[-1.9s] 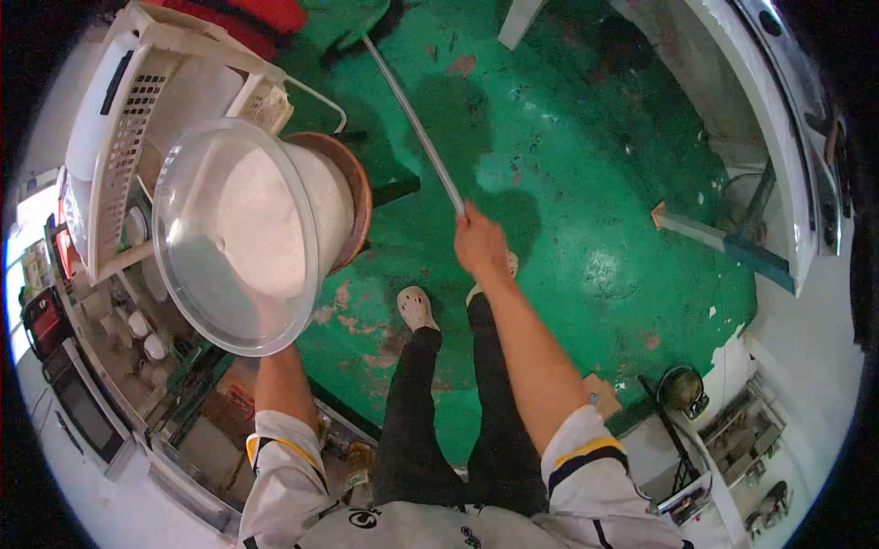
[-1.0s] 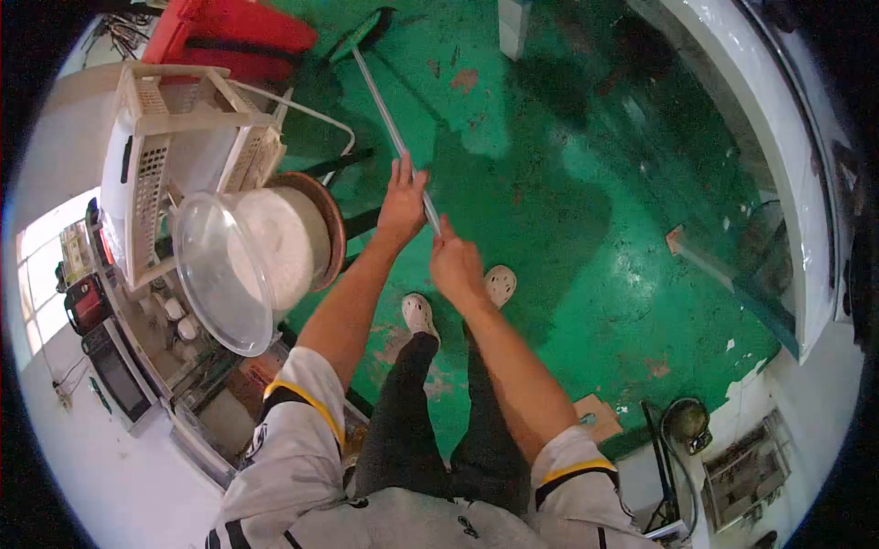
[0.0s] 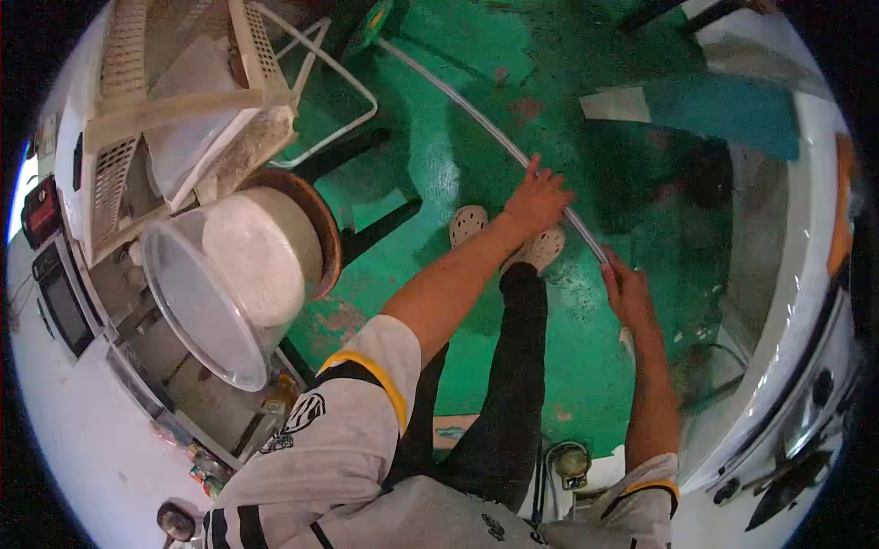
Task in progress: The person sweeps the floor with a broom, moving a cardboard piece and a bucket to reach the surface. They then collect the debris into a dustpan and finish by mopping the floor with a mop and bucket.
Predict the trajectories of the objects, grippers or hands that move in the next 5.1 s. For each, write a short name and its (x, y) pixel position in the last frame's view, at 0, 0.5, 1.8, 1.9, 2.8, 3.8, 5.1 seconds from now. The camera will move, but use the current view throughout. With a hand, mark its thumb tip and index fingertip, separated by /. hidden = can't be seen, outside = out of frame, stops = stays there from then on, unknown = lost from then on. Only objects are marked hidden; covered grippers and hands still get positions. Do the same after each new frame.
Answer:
green broom with silver handle: (475, 114) (503, 109) (558, 180) (572, 155) (393, 17) outside hidden
left hand: (558, 213)/(565, 198) (603, 177)/(603, 167) (650, 307)/(650, 294) (662, 317)/(662, 306) (378, 363)/(372, 318) (430, 395)/(430, 353) unknown
right hand: (606, 269)/(605, 251) (669, 240)/(669, 208) (687, 388)/(699, 359) (690, 399)/(704, 370) (412, 117)/(424, 119) (612, 169)/(615, 148) unknown

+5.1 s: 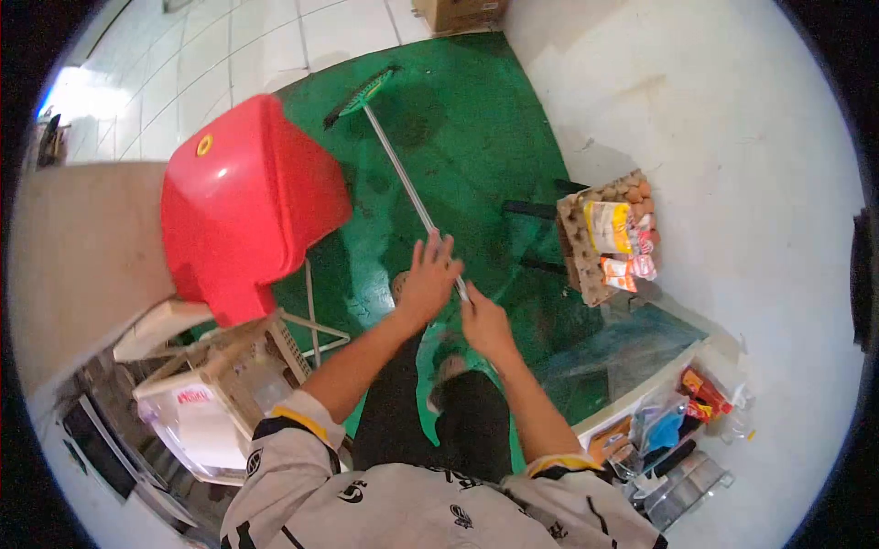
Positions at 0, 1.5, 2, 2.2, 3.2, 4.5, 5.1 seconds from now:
green broom with silver handle: (405, 180) (570, 6) (438, 9) (454, 45) outside outside outside
left hand: (452, 280)/(456, 265) (620, 52)/(622, 49) (553, 62)/(547, 60) (573, 96)/(566, 94) (229, 61)/(230, 57) (176, 17)/(181, 22) (173, 28)/(178, 34)
right hand: (469, 306)/(471, 288) (653, 34)/(651, 39) (588, 40)/(590, 51) (602, 88)/(599, 95) outside/(524, 2) unknown

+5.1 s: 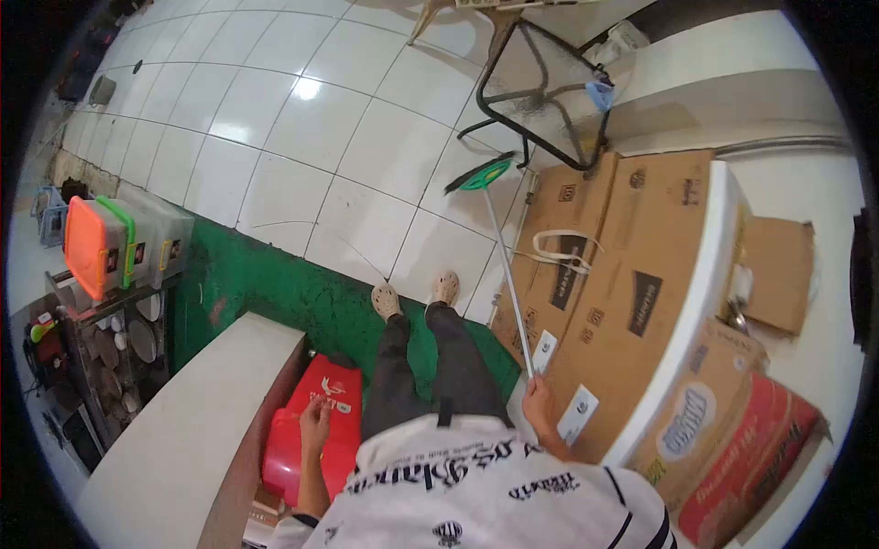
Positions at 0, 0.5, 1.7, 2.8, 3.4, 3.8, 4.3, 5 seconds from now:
green broom with silver handle: (505, 268) (500, 216) (528, 267) (480, 318) (331, 186) (314, 281) (283, 186) (169, 232)
left hand: (325, 403)/(325, 396) (362, 350)/(360, 349) (351, 366)/(351, 361) (315, 423)/(316, 417) (300, 451)/(299, 443) (359, 439)/(360, 433) (458, 415)/(461, 410) (445, 399)/(445, 399)
right hand: (533, 376)/(534, 376) (488, 265)/(485, 271) (557, 379)/(555, 390) (552, 401)/(555, 396) (399, 235)/(408, 237) (435, 255)/(436, 243) (339, 103)/(338, 99) (196, 144)/(202, 138)

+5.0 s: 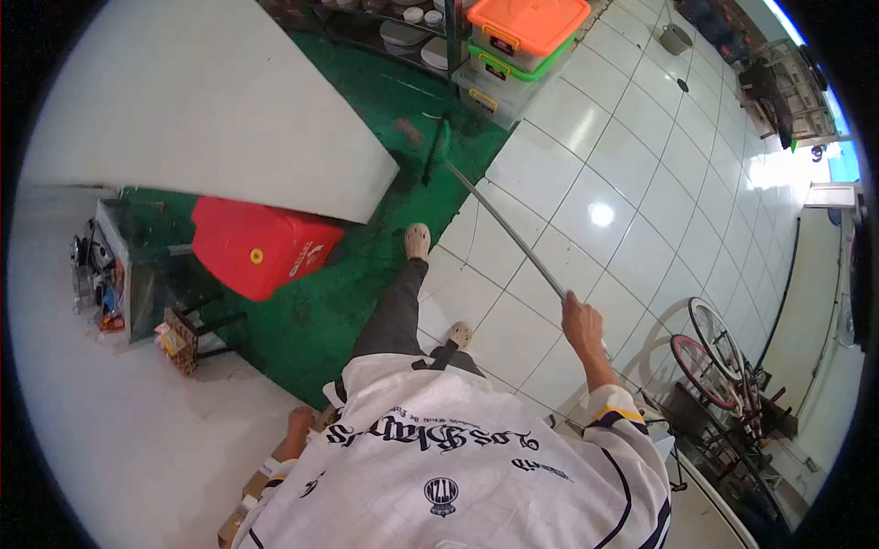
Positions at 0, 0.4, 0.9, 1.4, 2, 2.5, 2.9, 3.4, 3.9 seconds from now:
green broom with silver handle: (504, 224) (398, 84) (366, 62) (439, 118) (369, 87) (371, 83) (397, 68) (397, 93) (471, 121)
left hand: (312, 410)/(311, 407) (320, 271)/(323, 276) (338, 278)/(342, 290) (341, 255)/(345, 266) (341, 262)/(345, 272) (365, 285)/(367, 293) (371, 267)/(378, 278) (360, 280)/(365, 285) (373, 269)/(377, 278)
right hand: (566, 301)/(569, 300) (455, 127)/(460, 125) (391, 82)/(393, 85) (472, 156)/(476, 162) (417, 114)/(420, 116) (424, 74)/(430, 76) (464, 55)/(467, 57) (451, 105)/(456, 105) (558, 139)/(563, 140)

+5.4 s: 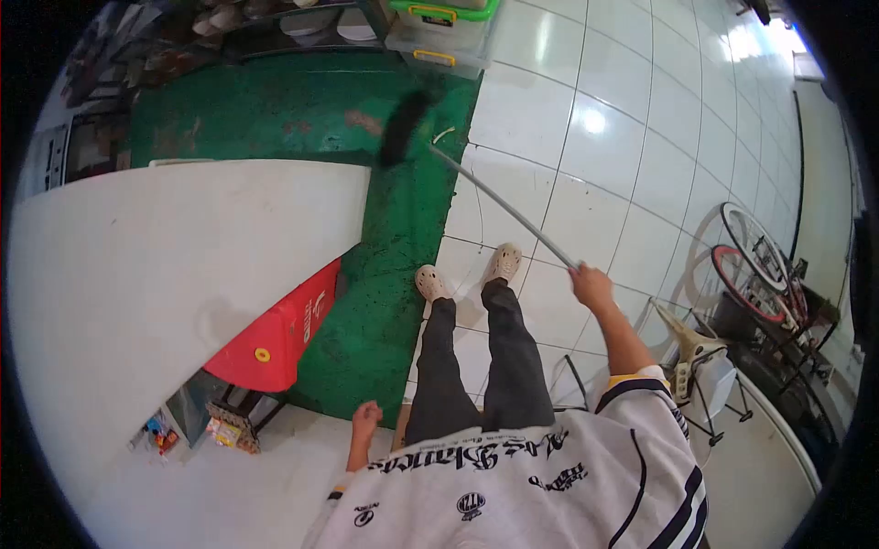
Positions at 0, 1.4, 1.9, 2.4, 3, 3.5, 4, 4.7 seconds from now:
green broom with silver handle: (499, 202) (634, 214) (641, 197) (443, 387) (593, 294) (683, 308) (654, 211) (630, 90)
left hand: (374, 407)/(375, 403) (375, 389)/(375, 382) (323, 274)/(330, 266) (335, 216)/(336, 218) (323, 230)/(325, 224) (332, 292)/(333, 290) (360, 233)/(360, 230) (353, 46)/(356, 56)
right hand: (572, 267)/(582, 271) (706, 281)/(707, 279) (669, 276)/(670, 280) (383, 480)/(383, 480) (543, 348)/(536, 349) (680, 418)/(675, 420) (688, 274)/(689, 278) (692, 172)/(696, 185)

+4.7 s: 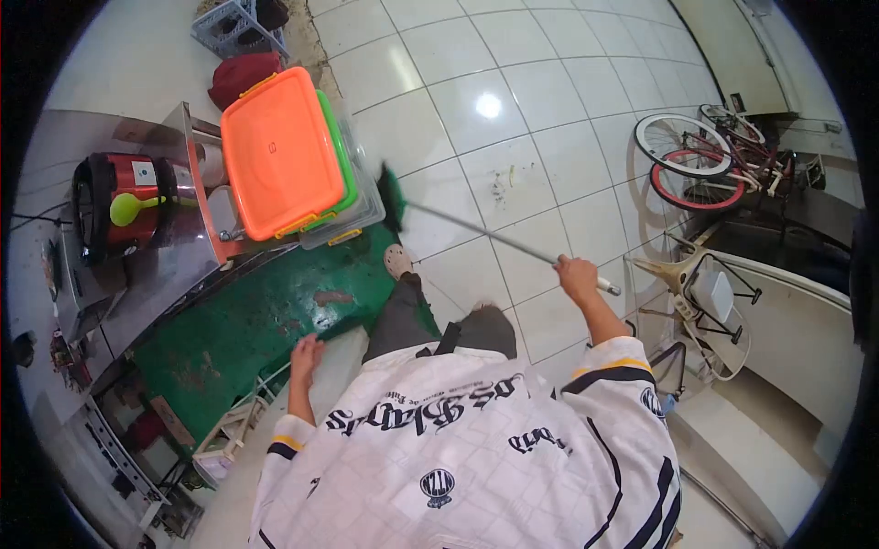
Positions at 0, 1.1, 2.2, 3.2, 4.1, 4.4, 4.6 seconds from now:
green broom with silver handle: (485, 232) (536, 191) (412, 37) (538, 61) outside (640, 18) (628, 48)
left hand: (312, 342)/(316, 339) (398, 389)/(398, 385) (317, 196)/(326, 203) outside outside outside outside
right hand: (560, 265)/(569, 268) (603, 191)/(608, 193) (500, 58)/(503, 60) (551, 91)/(554, 108) outside (619, 18)/(616, 21) (598, 33)/(594, 38)

